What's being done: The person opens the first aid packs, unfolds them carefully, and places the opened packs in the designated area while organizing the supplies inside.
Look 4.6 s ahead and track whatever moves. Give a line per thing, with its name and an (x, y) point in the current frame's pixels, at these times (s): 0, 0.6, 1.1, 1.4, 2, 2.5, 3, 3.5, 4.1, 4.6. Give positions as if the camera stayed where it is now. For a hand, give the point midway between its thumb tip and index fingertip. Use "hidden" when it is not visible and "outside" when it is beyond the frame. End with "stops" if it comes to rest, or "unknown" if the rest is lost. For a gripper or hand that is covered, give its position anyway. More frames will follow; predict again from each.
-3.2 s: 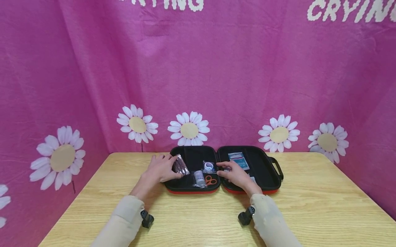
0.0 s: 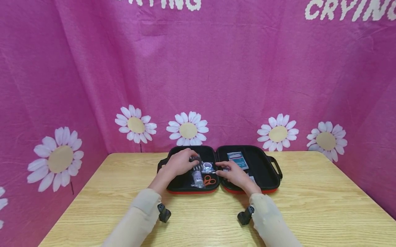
white tape roll in clear wrapper: (207, 166) (207, 166) (207, 166) (207, 166) (188, 158) (178, 163) (185, 164) (186, 165) (192, 163) (195, 163)
left hand: (201, 158) (210, 161) (211, 165) (210, 164) (193, 157) (183, 161) (190, 161) (186, 162) (189, 162) (191, 162)

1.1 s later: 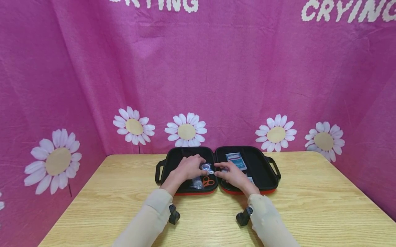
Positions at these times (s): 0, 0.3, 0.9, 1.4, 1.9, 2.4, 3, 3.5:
white tape roll in clear wrapper: (206, 167) (205, 167) (186, 160) (176, 164) (183, 165) (184, 166) (191, 164) (194, 164)
left hand: (209, 166) (209, 165) (191, 158) (182, 162) (188, 163) (185, 164) (187, 163) (189, 164)

